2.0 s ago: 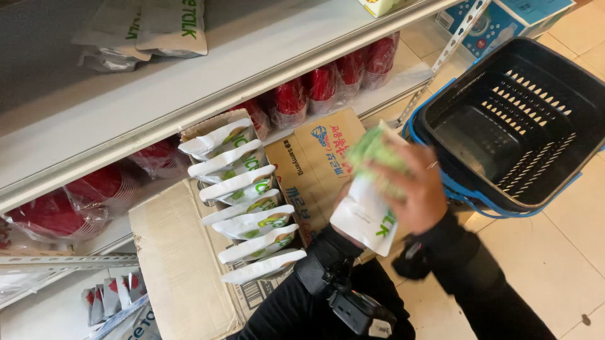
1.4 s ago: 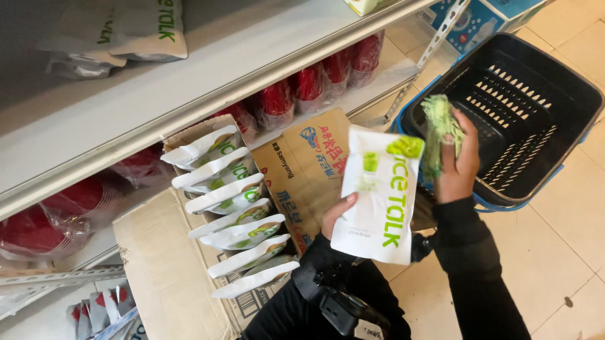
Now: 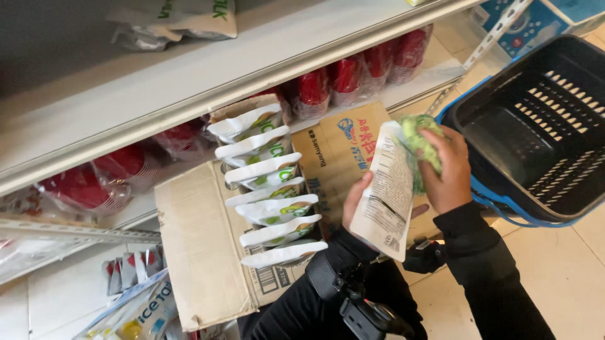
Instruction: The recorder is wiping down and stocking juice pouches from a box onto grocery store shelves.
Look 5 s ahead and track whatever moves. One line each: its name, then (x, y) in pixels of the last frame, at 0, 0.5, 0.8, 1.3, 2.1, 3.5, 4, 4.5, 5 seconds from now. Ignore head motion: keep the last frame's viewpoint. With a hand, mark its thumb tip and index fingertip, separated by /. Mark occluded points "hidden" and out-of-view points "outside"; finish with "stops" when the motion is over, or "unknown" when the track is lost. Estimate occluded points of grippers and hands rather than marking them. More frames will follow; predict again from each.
green cleaning cloth: (421, 144) (390, 159) (372, 168) (342, 184) stops
white green-grape Ice Talk pouch: (388, 191) (348, 196) (329, 123) (197, 40) (216, 117) hidden (246, 141) stops
white kiwi Ice Talk pouch: (200, 15) (200, 15) (200, 15) (200, 15) (200, 15) hidden (248, 57) (210, 73) (256, 48)
left hand: (364, 174)/(395, 162) (390, 224)/(329, 160) (385, 203)/(302, 124) (212, 113)/(172, 49) (212, 132)/(208, 115) (113, 66)/(126, 64) (70, 99)/(77, 86) outside (215, 83)/(247, 69)
right hand: (421, 157)/(422, 130) (404, 190)/(388, 161) (377, 236)/(358, 193) (259, 114)/(243, 86) (255, 117)/(248, 105) (236, 54)/(212, 36) (239, 31)/(211, 5) (263, 128)/(205, 94) (306, 42)/(279, 22)

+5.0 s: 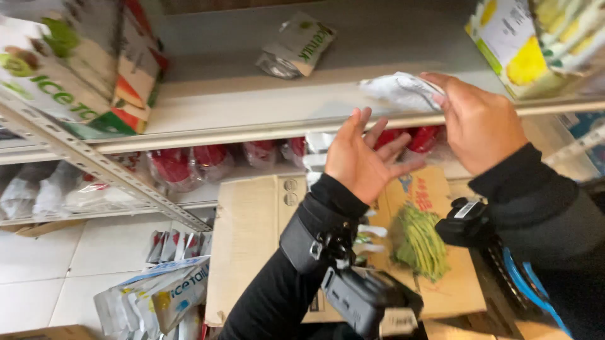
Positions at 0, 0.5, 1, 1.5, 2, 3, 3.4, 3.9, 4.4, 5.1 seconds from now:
green cleaning cloth: (419, 241) (439, 236) (460, 231) (482, 226) (494, 222) (539, 272) (419, 281) (412, 287) (434, 259) (415, 228)
white kiwi Ice Talk pouch: (405, 93) (454, 216) (487, 242) (464, 265) (467, 268) (489, 263) (452, 252) (458, 251) (460, 253) (455, 252)
left hand: (355, 108)/(373, 104) (406, 188)/(463, 183) (439, 217)/(490, 215) (444, 236)/(478, 242) (450, 244)/(486, 257) (461, 252)/(469, 232) (439, 263)/(453, 254) (440, 243)/(466, 244) (437, 236)/(467, 237) (439, 247)/(474, 236)
right hand: (444, 99)/(427, 79) (503, 227)/(503, 200) (512, 262)/(531, 231) (476, 263)/(478, 230) (494, 259)/(484, 225) (538, 272)/(554, 251) (435, 310)/(428, 285) (419, 318)/(412, 297) (440, 290)/(432, 268) (471, 201)/(466, 184)

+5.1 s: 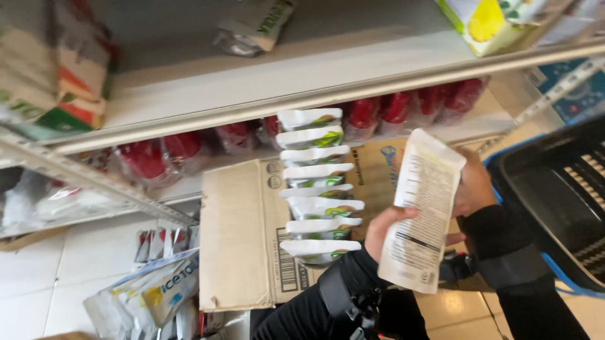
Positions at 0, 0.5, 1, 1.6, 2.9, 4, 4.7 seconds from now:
green cleaning cloth: (390, 197) (379, 183) stops
white green-grape Ice Talk pouch: (310, 139) (310, 139) (310, 139) (310, 139) (310, 139) (292, 116) (295, 123)
white kiwi Ice Talk pouch: (422, 212) (438, 194) (420, 97) (328, 10) (298, 98) (300, 109) (300, 109)
left hand: (408, 210)/(442, 194) (391, 197)/(429, 182) (438, 116)/(392, 17) (293, 86)/(283, 55) (270, 112)/(263, 100) (265, 121)/(252, 107) (269, 121)/(264, 120)

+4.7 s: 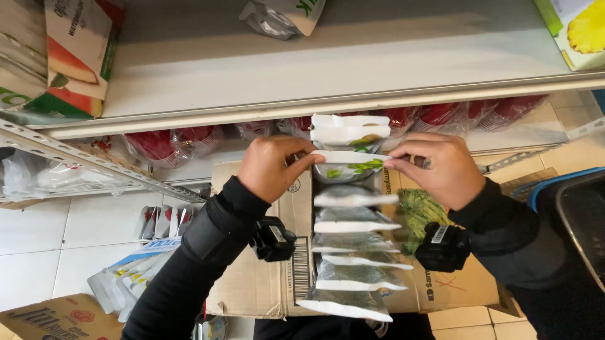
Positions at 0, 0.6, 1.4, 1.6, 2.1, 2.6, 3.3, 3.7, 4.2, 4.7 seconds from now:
white kiwi Ice Talk pouch: (293, 11) (293, 11) (293, 11) (293, 11) (293, 11) (303, 13) (329, 2) (426, 68) (529, 254) (492, 262)
left hand: (320, 158)/(313, 153) (325, 187)/(314, 175) (317, 198)/(320, 183) (313, 211)/(304, 193) (341, 242)/(323, 211) (264, 20)/(268, 1) (310, 16)/(311, 22) (365, 118)/(373, 103) (445, 203)/(487, 179) (422, 221)/(472, 229)
right hand: (386, 165)/(389, 156) (394, 179)/(399, 160) (390, 201)/(382, 180) (396, 220)/(393, 203) (387, 249)/(380, 204) (313, 23)/outside (329, 79)/(321, 31) (415, 151)/(402, 86) (499, 291)/(496, 249) (454, 211)/(449, 193)

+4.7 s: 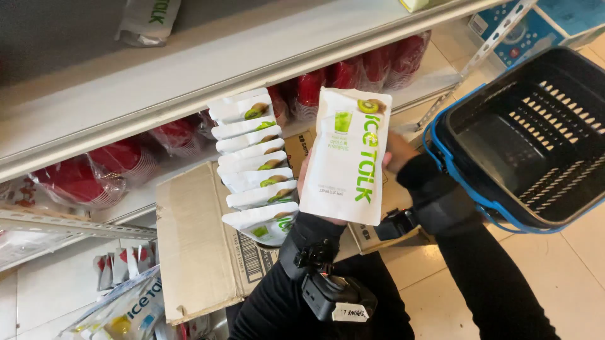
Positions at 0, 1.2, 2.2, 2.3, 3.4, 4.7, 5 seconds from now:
green cleaning cloth: hidden (333, 195) (369, 146) (332, 206) (354, 194) (343, 172) (397, 140)
white kiwi Ice Talk pouch: (347, 156) (365, 160) (361, 182) (361, 163) (376, 161) (364, 176) (358, 180)
left hand: (313, 156)/(349, 147) (386, 173)/(383, 161) (337, 167)/(362, 157) (332, 164)/(362, 158) (370, 177)/(388, 167) (350, 177)/(359, 171) (340, 164)/(362, 154)
right hand: (366, 152)/(359, 138) (354, 202)/(337, 174) (367, 175)/(354, 144) (343, 224)/(318, 201) (369, 222)/(351, 191) (351, 192)/(332, 171) (400, 141)/(399, 121)

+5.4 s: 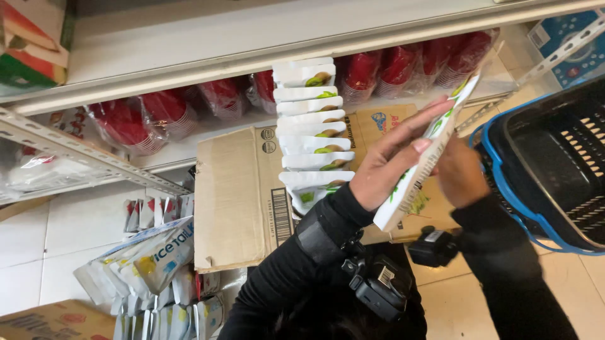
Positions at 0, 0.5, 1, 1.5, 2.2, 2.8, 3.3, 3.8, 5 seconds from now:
white kiwi Ice Talk pouch: (427, 151) (392, 127) (322, 166) (323, 171) (332, 182) (332, 189) (321, 206) (324, 210) (326, 212)
left hand: (425, 147)/(439, 109) (373, 176)/(352, 95) (300, 207)/(289, 197) (301, 204)/(291, 203) (301, 208)/(300, 203) (300, 217)/(298, 206) (297, 223)/(290, 216) (303, 224)/(278, 191) (197, 17)/outside
right hand: (427, 147)/(420, 138) (373, 192)/(373, 149) (343, 199)/(343, 173) (346, 196)/(349, 176) (349, 204)/(351, 189) (348, 211)/(349, 200) (345, 216)/(351, 202) (347, 220)/(358, 169) (364, 97)/(327, 30)

